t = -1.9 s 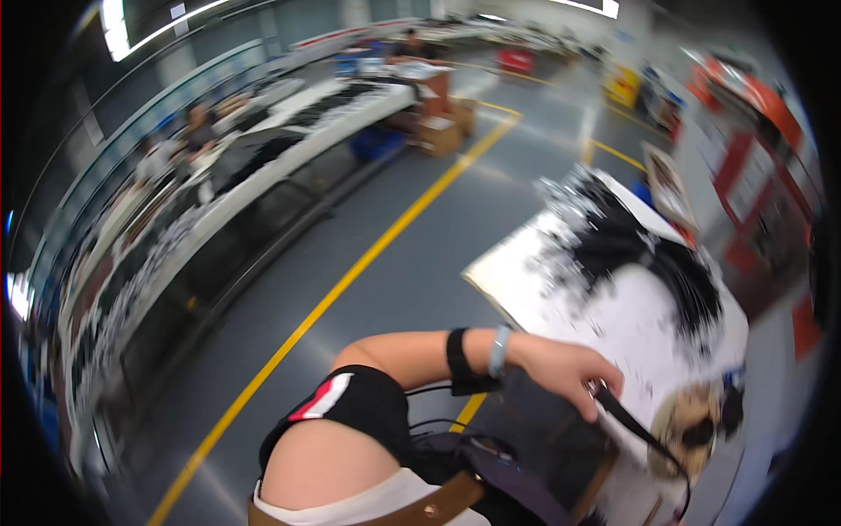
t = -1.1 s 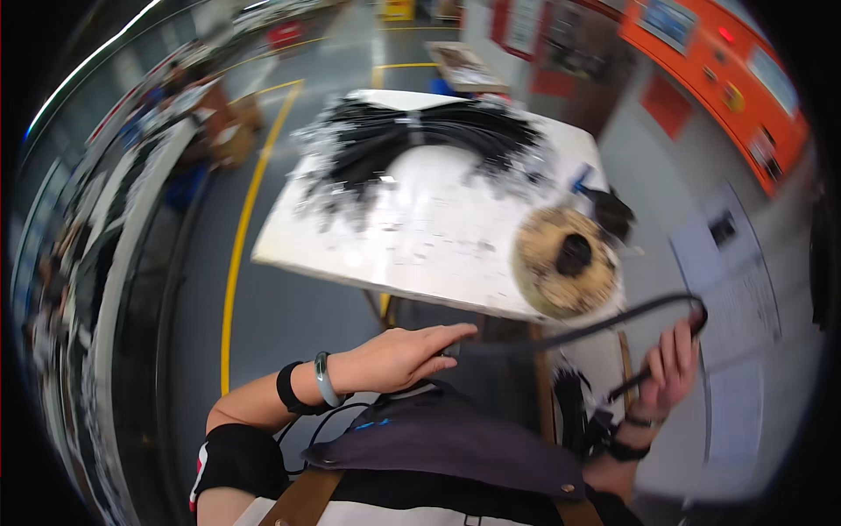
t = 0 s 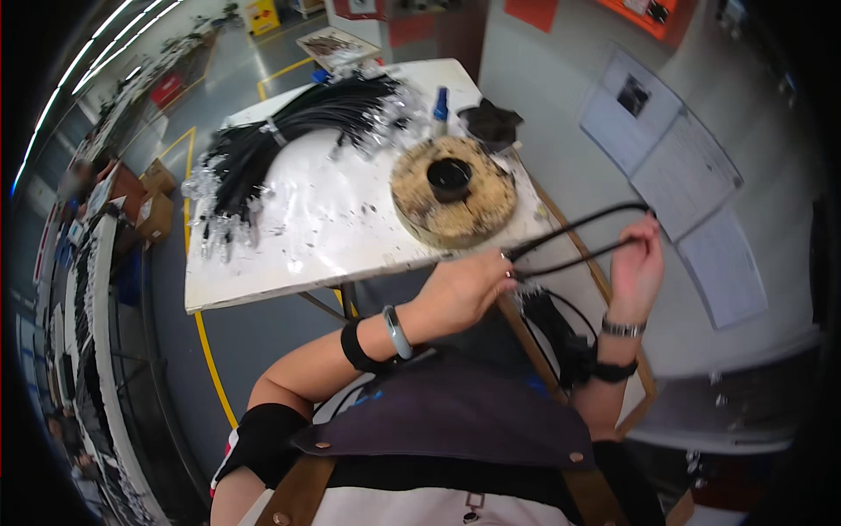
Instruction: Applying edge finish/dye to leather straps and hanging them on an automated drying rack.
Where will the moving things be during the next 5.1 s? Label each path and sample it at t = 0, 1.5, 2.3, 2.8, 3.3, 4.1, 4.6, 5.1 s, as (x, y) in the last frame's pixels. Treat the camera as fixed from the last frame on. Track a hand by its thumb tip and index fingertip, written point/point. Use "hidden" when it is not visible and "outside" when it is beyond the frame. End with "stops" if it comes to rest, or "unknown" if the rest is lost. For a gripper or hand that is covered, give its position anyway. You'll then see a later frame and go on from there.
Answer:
black leather strap with metal clasps: (648, 210) (560, 250) (594, 253) (594, 253) (595, 254) (560, 254) (602, 220) (617, 209)
thin metal dye applicator rod: (489, 156) (487, 164) (534, 218) (533, 218) (535, 218) (491, 169) (568, 211) (577, 265)
left hand: (512, 288)/(508, 278) (449, 306)/(437, 299) (469, 293)/(460, 281) (470, 292)/(461, 283) (467, 296)/(457, 287) (450, 307)/(437, 299) (486, 286)/(474, 283) (505, 282)/(491, 278)
right hand: (658, 231)/(652, 217) (514, 136)/(504, 154) (588, 173)/(573, 189) (582, 172)/(567, 189) (589, 168)/(574, 186) (522, 139)/(511, 153) (632, 179)/(615, 190) (646, 243)/(626, 251)

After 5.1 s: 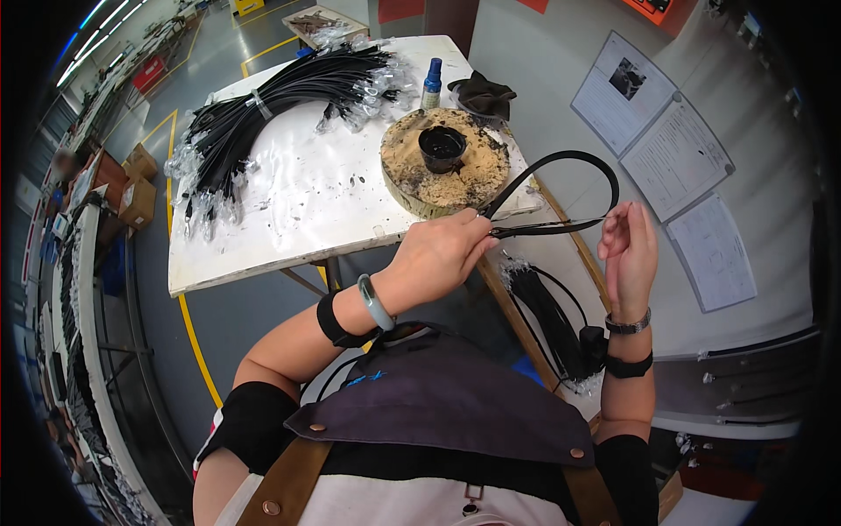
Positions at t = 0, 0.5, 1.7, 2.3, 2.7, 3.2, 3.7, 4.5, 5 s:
black leather strap with metal clasps: (607, 168) (604, 164) (541, 213) (536, 181) (536, 193) (530, 195) (535, 193) (534, 187) (527, 183)
thin metal dye applicator rod: (568, 224) (559, 229) (484, 122) (502, 181) (491, 188) (488, 196) (494, 187) (497, 185) (479, 128)
left hand: (492, 243)/(477, 239) (489, 241)/(474, 238) (425, 277)/(423, 303) (418, 258)/(406, 282) (424, 261)/(410, 285) (423, 263)/(410, 287) (423, 262)/(411, 287) (423, 260)/(413, 284) (417, 265)/(408, 287)
right hand: (637, 204)/(616, 212) (629, 211)/(607, 218) (522, 86)/(510, 101) (537, 117)/(524, 137) (524, 136)/(512, 161) (517, 143)/(505, 168) (524, 137)/(512, 162) (527, 133)/(514, 158) (518, 95)/(506, 109)

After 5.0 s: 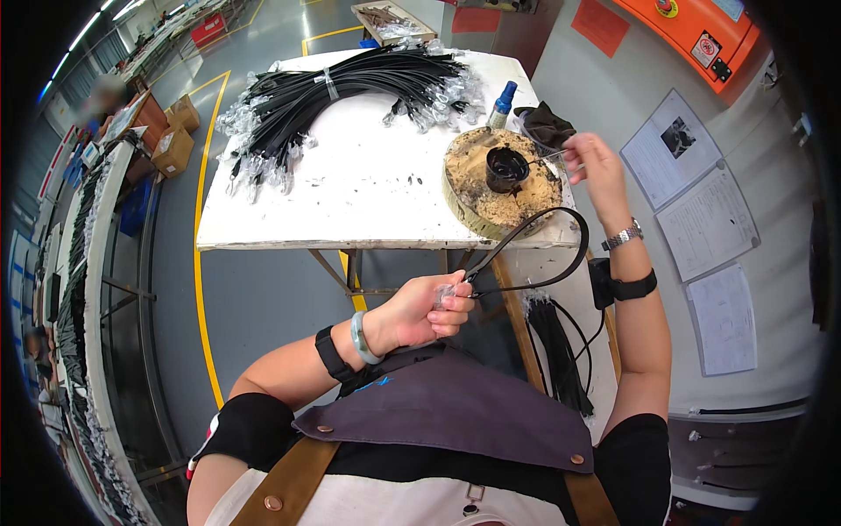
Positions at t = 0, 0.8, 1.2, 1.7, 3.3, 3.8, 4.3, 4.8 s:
black leather strap with metal clasps: (580, 218) (592, 193) (591, 191) (589, 188) hidden (586, 187) stops
thin metal dye applicator rod: (544, 158) (561, 259) (558, 261) (557, 267) (561, 270) (560, 268) (559, 271) (587, 231)
right hand: (586, 135)/(571, 145) (622, 236)/(602, 246) (615, 241)/(594, 251) (617, 250)/(595, 259) (622, 253)/(600, 263) (623, 253)/(602, 262) (621, 256)/(600, 265) (651, 227)/(629, 230)

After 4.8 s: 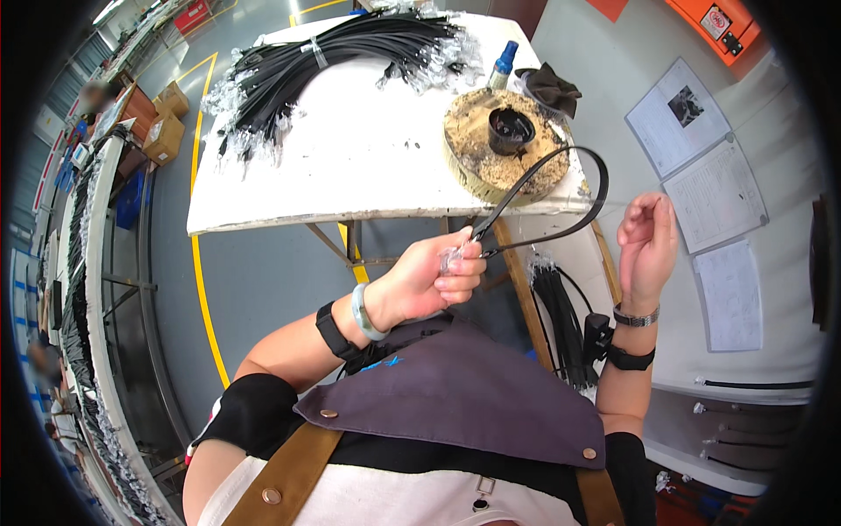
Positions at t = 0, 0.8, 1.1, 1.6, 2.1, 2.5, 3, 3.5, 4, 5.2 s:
black leather strap with metal clasps: (595, 156) (578, 149) (596, 139) (526, 57) (305, 108) (298, 118) (292, 116) (290, 111) (284, 98) (290, 91)
thin metal dye applicator rod: (599, 201) (553, 116) stops
left hand: (469, 230)/(455, 254) (449, 236)/(435, 259) (464, 229)/(449, 249) (409, 218)/(393, 242) (283, 253)/(286, 281) (277, 256)/(277, 283) (280, 250)/(278, 272) (278, 249)/(279, 271) (271, 247)/(282, 272) (255, 253)/(268, 281)
right hand: (665, 200)/(643, 202) (619, 153)/(621, 126) (525, 281)/(539, 248) (488, 218)/(498, 179) (340, 213)/(333, 191) (329, 215)/(323, 196) (344, 230)/(335, 220) (347, 248)/(336, 240) (345, 248)/(333, 237) (525, 104)/(535, 69)

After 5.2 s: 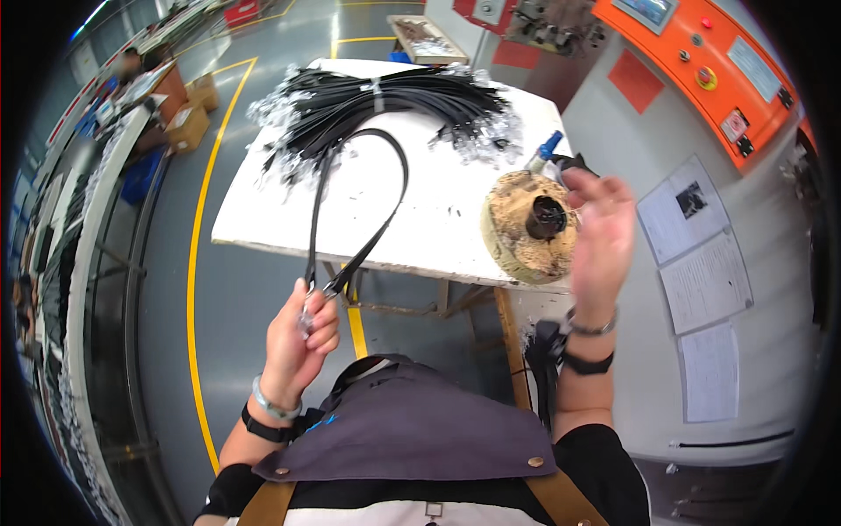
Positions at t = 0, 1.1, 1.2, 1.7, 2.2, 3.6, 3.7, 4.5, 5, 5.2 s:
black leather strap with metal clasps: (376, 131) (395, 128) (397, 127) (395, 132) (406, 145) (368, 130) (361, 132) (358, 117) (367, 120) (379, 125)
left hand: (300, 279)/(309, 311) (321, 280)/(331, 315) (322, 278)/(333, 313) (322, 278)/(334, 318) (325, 280)/(337, 321) (309, 285)/(314, 316) (311, 285)/(315, 316) (301, 287)/(319, 324) (301, 286)/(317, 326) unknown
right hand: (583, 208)/(597, 178) (607, 220)/(620, 188) (516, 271)/(523, 236) (412, 311)/(404, 288) (408, 310)/(392, 288) (605, 182)/(608, 168) (607, 181)/(609, 168) (635, 184)/(634, 174) (677, 206)/(674, 198) (574, 238)/(570, 228)

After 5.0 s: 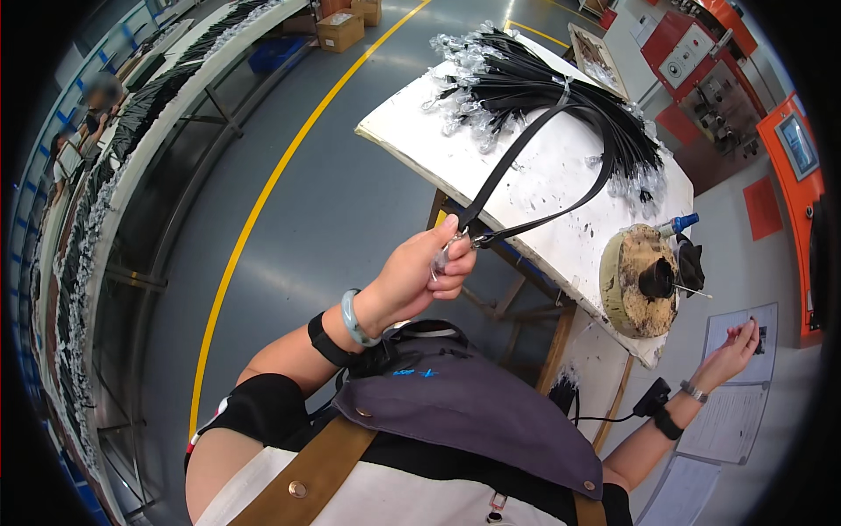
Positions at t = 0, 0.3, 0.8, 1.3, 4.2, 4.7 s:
black leather strap with metal clasps: (587, 109) (590, 118) (593, 133) (654, 181) (647, 190) (636, 172)
thin metal dye applicator rod: (691, 291) (691, 291) (691, 291) (687, 290) (626, 268) (710, 288)
right hand: (749, 326)/(750, 317) (679, 301)/(679, 291) (722, 356)/(717, 349) (710, 289)/(699, 284) (679, 256)/(658, 261) (749, 316)/(736, 309)

